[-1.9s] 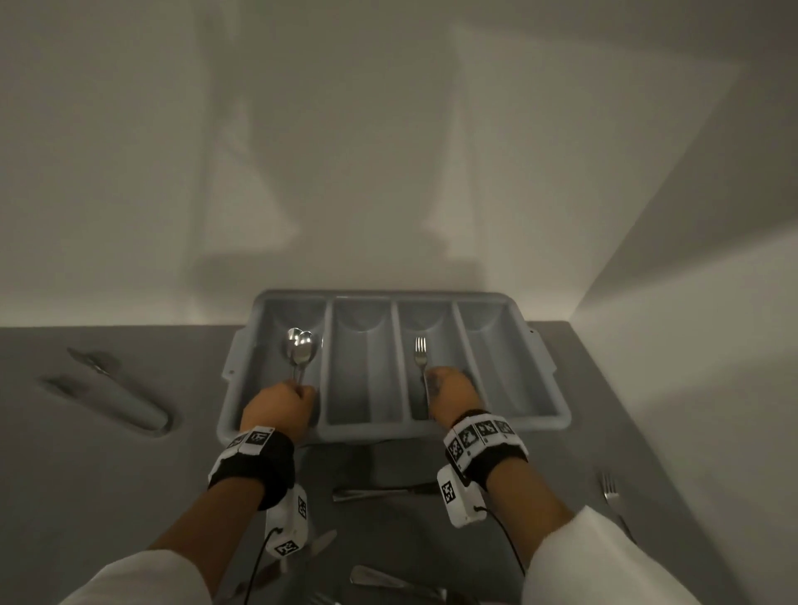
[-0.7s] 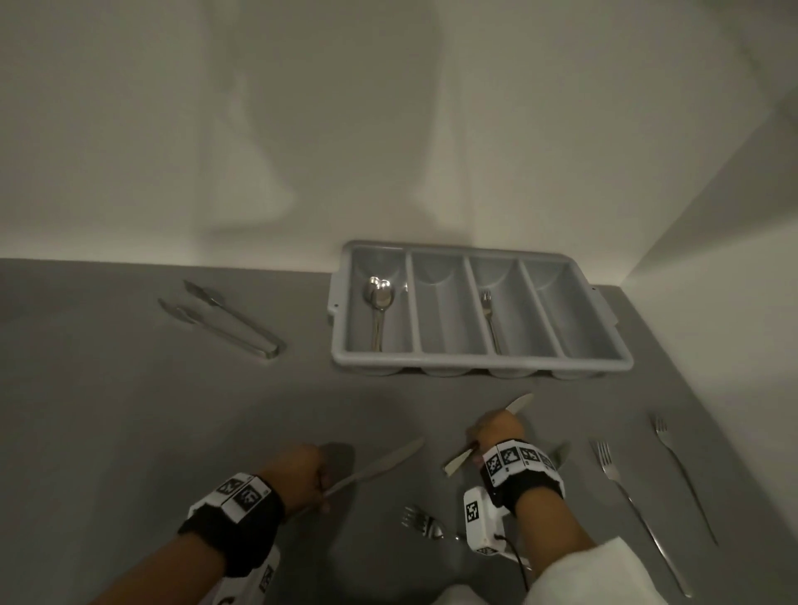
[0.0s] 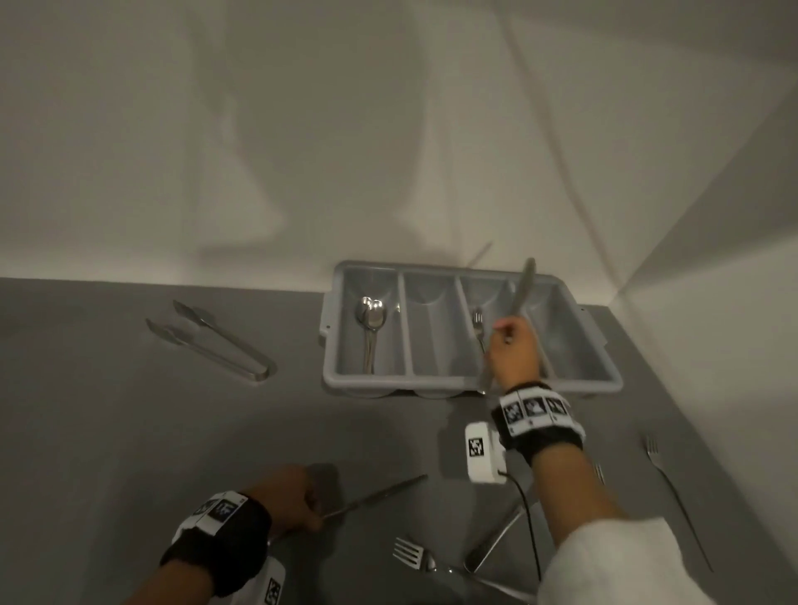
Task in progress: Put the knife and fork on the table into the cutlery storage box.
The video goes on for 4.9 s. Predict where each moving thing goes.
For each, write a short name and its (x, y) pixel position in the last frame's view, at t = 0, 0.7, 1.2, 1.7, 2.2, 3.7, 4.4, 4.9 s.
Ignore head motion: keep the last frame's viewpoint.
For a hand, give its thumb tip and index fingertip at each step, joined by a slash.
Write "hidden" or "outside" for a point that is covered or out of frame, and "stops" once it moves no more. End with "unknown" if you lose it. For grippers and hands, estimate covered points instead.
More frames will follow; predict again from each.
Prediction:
table knife: (510, 322) (425, 337) (433, 341) stops
table knife: (349, 506) (352, 474) (435, 309) (429, 338) stops
table knife: (511, 519) (511, 519) (511, 519) (511, 519) (511, 519) (521, 454) (435, 337) (434, 344)
large metal fork: (600, 474) (600, 474) (600, 474) (696, 514) (627, 383) (485, 341) stops
left hand: (317, 522)/(317, 520) (321, 498)/(330, 495) (436, 343)/(434, 323) (448, 365)/(439, 363) (451, 414)/(463, 414) (491, 475)/(489, 473) (443, 363)/(441, 361) (341, 422)/(361, 417)
right hand: (497, 334)/(488, 325) (433, 356)/(421, 344) (612, 490)/(599, 473) (624, 538)/(616, 527) (595, 401)/(591, 398) (609, 511)/(593, 483) (569, 534)/(582, 489) (515, 484)/(511, 464)

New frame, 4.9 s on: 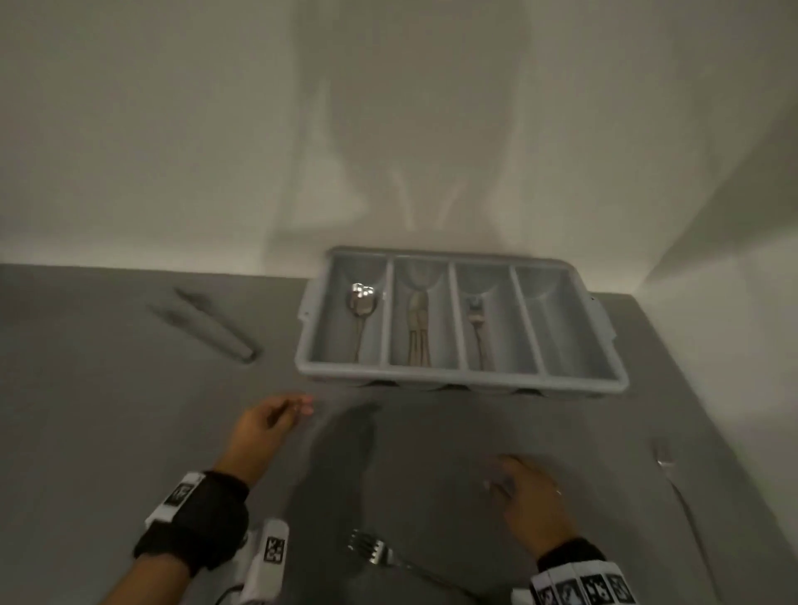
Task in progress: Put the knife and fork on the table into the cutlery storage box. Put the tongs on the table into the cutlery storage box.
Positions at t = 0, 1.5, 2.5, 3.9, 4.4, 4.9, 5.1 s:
slim metal fork: (686, 511) (686, 511) (686, 511) (686, 511) (700, 517) (672, 525) (650, 552)
metal tongs: (208, 326) (208, 326) (198, 337) (567, 318) (563, 327) (552, 337) (552, 337)
metal tongs: hidden hidden (411, 374) (569, 338) stops

